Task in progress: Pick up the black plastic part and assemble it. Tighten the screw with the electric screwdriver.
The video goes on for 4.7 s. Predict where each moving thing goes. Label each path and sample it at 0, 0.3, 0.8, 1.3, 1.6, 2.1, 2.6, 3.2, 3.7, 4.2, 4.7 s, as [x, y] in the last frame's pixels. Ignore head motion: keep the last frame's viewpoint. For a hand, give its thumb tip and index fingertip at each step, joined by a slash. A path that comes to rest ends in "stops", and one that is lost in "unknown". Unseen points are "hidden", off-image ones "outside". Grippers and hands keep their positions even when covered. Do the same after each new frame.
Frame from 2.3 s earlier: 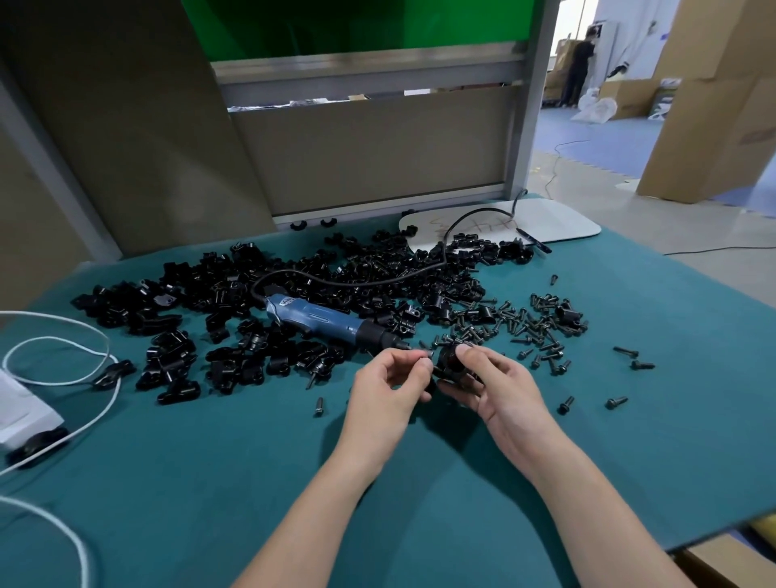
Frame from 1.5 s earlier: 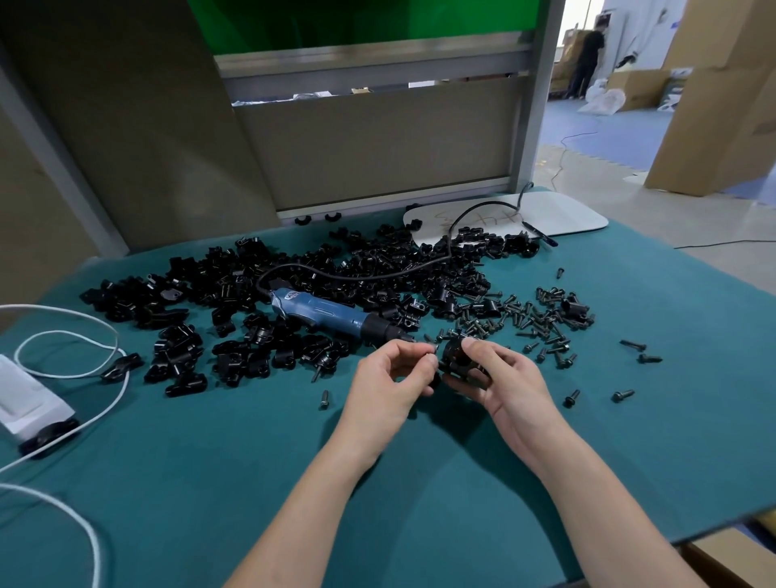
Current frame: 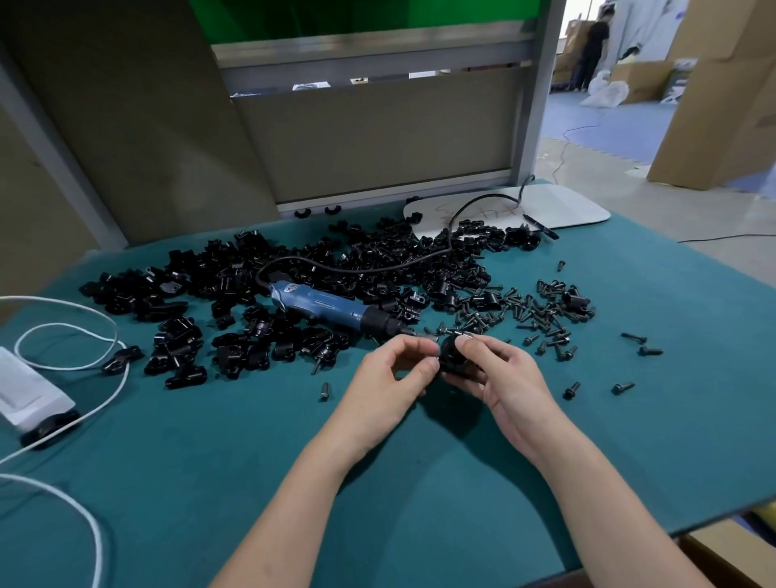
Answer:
blue electric screwdriver: [336, 312] [336, 312] [336, 312] [336, 312] [336, 312] [336, 312] [341, 307] [355, 262] [350, 295] [359, 294] [361, 295]
black plastic clamp: [453, 354] [453, 356] [453, 356] [457, 358] [456, 358] [456, 358] [479, 347] [493, 338] [485, 339] stops
left hand: [434, 356]/[438, 350] [436, 363]/[439, 364] [437, 367]/[437, 362] [435, 367]/[440, 358] [439, 363]/[438, 367] [435, 357]/[438, 356] [365, 303]/[344, 306] [374, 254]/[365, 251] [351, 261]/[348, 269] [365, 266]/[360, 275] [368, 268]/[362, 277]
right hand: [454, 339]/[445, 345] [451, 340]/[442, 346] [455, 341]/[442, 345] [457, 338]/[438, 347] [453, 340]/[436, 350] [445, 346]/[431, 346] [473, 331]/[464, 329] [491, 321]/[479, 322] [482, 326]/[476, 322] [474, 330]/[468, 327] [478, 329]/[470, 325]

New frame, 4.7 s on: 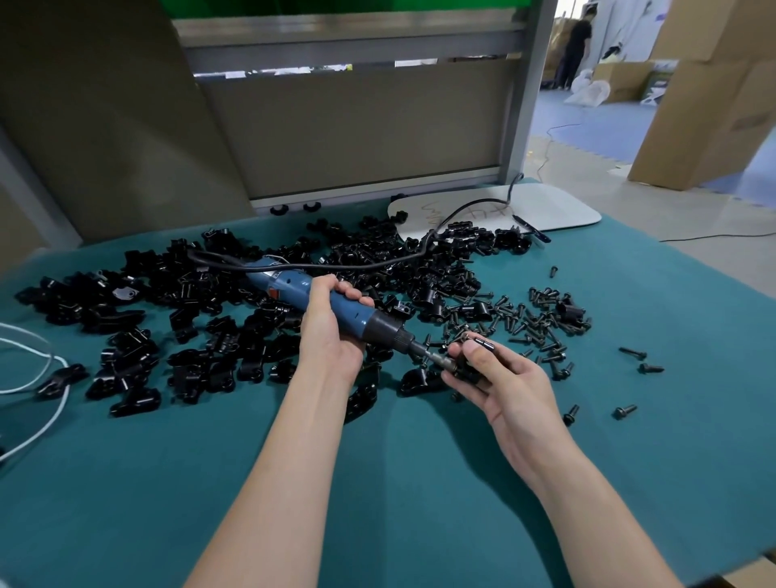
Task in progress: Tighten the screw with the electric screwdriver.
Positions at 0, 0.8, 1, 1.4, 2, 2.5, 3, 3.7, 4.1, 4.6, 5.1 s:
blue electric screwdriver: [338, 308] [340, 309] [341, 310] [331, 316] [327, 305] [325, 308] [328, 309] [331, 308] [330, 308] [333, 305] [306, 303]
left hand: [348, 276]/[340, 287] [350, 277]/[341, 287] [351, 278]/[342, 288] [339, 287]/[331, 296] [330, 269]/[326, 287] [326, 273]/[320, 289] [333, 274]/[324, 287] [336, 275]/[329, 287] [337, 274]/[330, 287] [343, 275]/[332, 284] [301, 271]/[309, 283]
right hand: [469, 347]/[460, 341] [467, 348]/[457, 343] [463, 347]/[454, 344] [437, 351]/[442, 333] [435, 360]/[434, 342] [431, 356]/[433, 339] [432, 357]/[433, 342] [434, 357]/[435, 340] [433, 359]/[433, 342] [436, 358]/[435, 338] [440, 353]/[442, 335]

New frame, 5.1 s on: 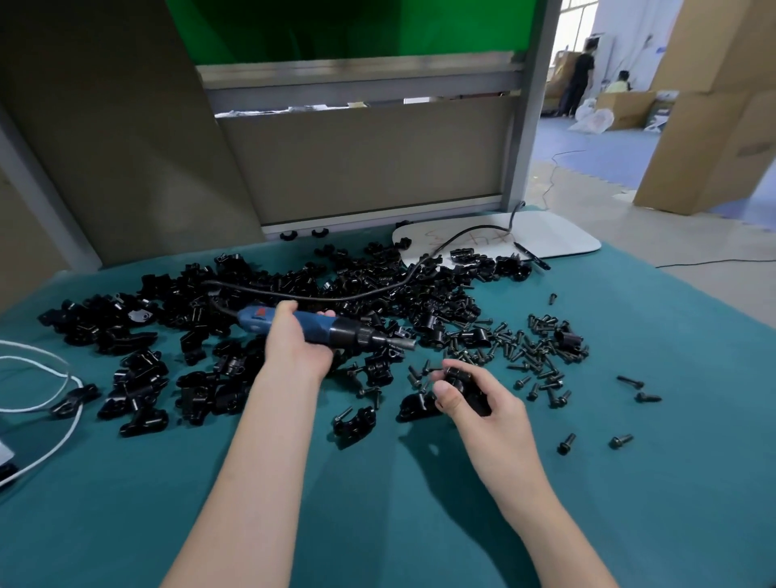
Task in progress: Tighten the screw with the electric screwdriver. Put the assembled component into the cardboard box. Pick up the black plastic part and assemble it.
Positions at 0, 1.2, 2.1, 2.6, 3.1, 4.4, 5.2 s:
blue electric screwdriver: [312, 327] [323, 340] stops
black plastic clamp: [464, 390] [743, 492] hidden hidden hidden hidden hidden
black plastic clamp: hidden hidden hidden hidden [368, 381] hidden [386, 380]
small black plastic clamp half: hidden hidden hidden hidden [231, 372] [134, 368] [304, 370]
left hand: [307, 296]/[315, 308] outside/[740, 487] [491, 394]/[503, 380] [239, 391]/[191, 372] [246, 364]/[230, 359] [135, 361]/[150, 357] [252, 349]/[267, 351]
right hand: [438, 380]/[441, 362] [748, 451]/[710, 456] [603, 431]/[579, 401] [332, 394]/[339, 364] [352, 372]/[343, 366] [194, 344]/[187, 328] [384, 392]/[367, 377]

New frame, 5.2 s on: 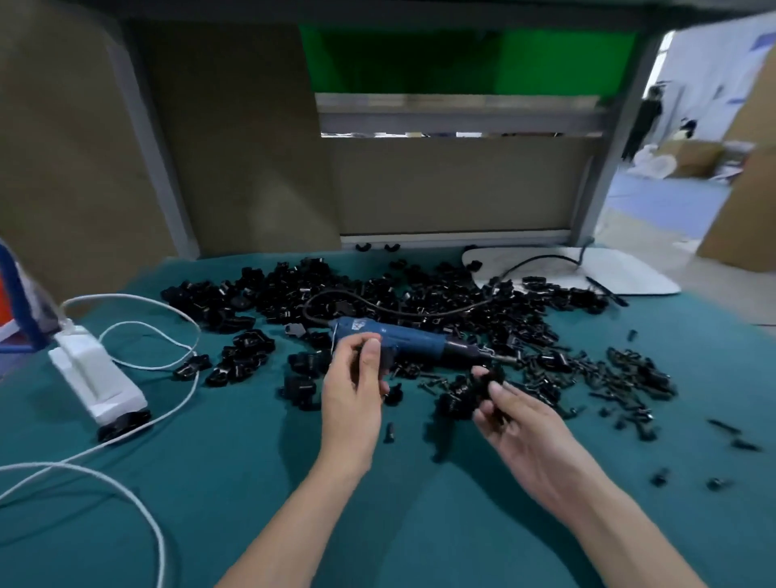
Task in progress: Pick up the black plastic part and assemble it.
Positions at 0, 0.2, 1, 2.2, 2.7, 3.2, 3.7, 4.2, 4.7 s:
black plastic clamp: [487, 386] [473, 392] [477, 390] [571, 393] [558, 406] [538, 423] [536, 428] stops
small black plastic clamp half: [407, 366] [448, 373] [469, 396] hidden hidden hidden hidden hidden hidden
left hand: [373, 339]/[384, 343] [435, 376]/[447, 360] [462, 392]/[475, 379] [441, 373]/[431, 365] [448, 376]/[444, 375] [503, 405]/[512, 401] [506, 409]/[501, 394] [498, 408]/[500, 396] [496, 409]/[497, 431]
right hand: [487, 396]/[467, 381] [476, 396]/[464, 369] [483, 389]/[471, 365] [583, 394]/[577, 374] [548, 406]/[550, 377] [518, 432]/[519, 398] [513, 440]/[512, 404] [511, 442]/[509, 408] [511, 445]/[506, 410]

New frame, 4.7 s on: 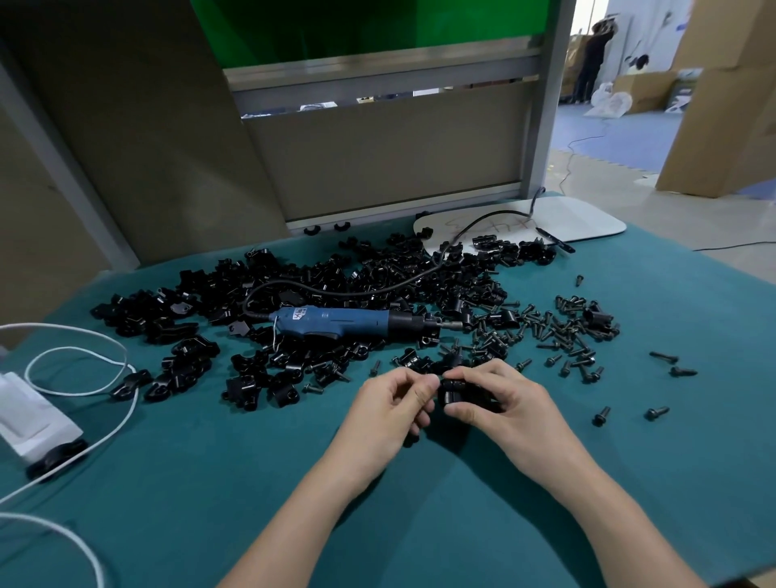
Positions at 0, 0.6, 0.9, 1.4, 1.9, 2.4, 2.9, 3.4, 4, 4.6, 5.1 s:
black plastic clamp: [466, 395] [479, 388] [479, 393] [474, 397] [475, 399] [471, 400] [479, 392] [561, 348] [558, 349] [550, 348] [550, 349]
left hand: [434, 378]/[437, 399] [444, 369]/[451, 386] [443, 382]/[446, 385] [439, 374]/[443, 406] [442, 388]/[442, 391] [434, 372]/[438, 408] [445, 377]/[446, 386] [464, 335]/[460, 337] [477, 323]/[485, 307] [448, 341]/[450, 320] [478, 327]/[489, 320]
right hand: [447, 412]/[438, 378] [450, 397]/[449, 365] [454, 395]/[445, 374] [445, 404]/[439, 373] [451, 401]/[438, 381] [441, 411]/[436, 379] [455, 392]/[446, 371] [572, 329]/[557, 328] [571, 329]/[544, 327] [564, 330]/[534, 326] [563, 330]/[536, 327]

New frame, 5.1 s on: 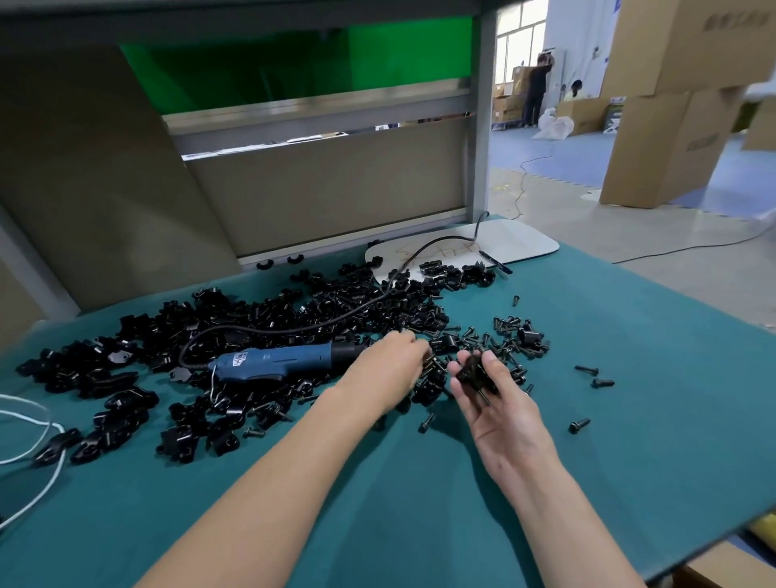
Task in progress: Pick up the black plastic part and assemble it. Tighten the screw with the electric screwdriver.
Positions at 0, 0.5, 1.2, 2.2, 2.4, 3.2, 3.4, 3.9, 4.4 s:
blue electric screwdriver: [299, 361] [299, 361] [299, 361] [299, 361] [299, 361] [292, 332] [288, 330] [318, 321] [313, 327]
black plastic clamp: [475, 373] [455, 380] [443, 385] [429, 397] [431, 391] [440, 383] [446, 375] stops
left hand: [417, 355]/[428, 347] [435, 373]/[440, 365] [424, 390]/[430, 387] [411, 411]/[407, 410] [381, 374]/[370, 354] [267, 312]/[248, 332] [279, 292]/[283, 307] [327, 290]/[323, 306] [324, 299]/[321, 311]
right hand: [483, 355]/[464, 352] [458, 364]/[438, 364] [438, 375]/[427, 372] [422, 386]/[412, 377] [429, 382]/[418, 370] [438, 373]/[428, 364] [447, 366]/[436, 359] stops

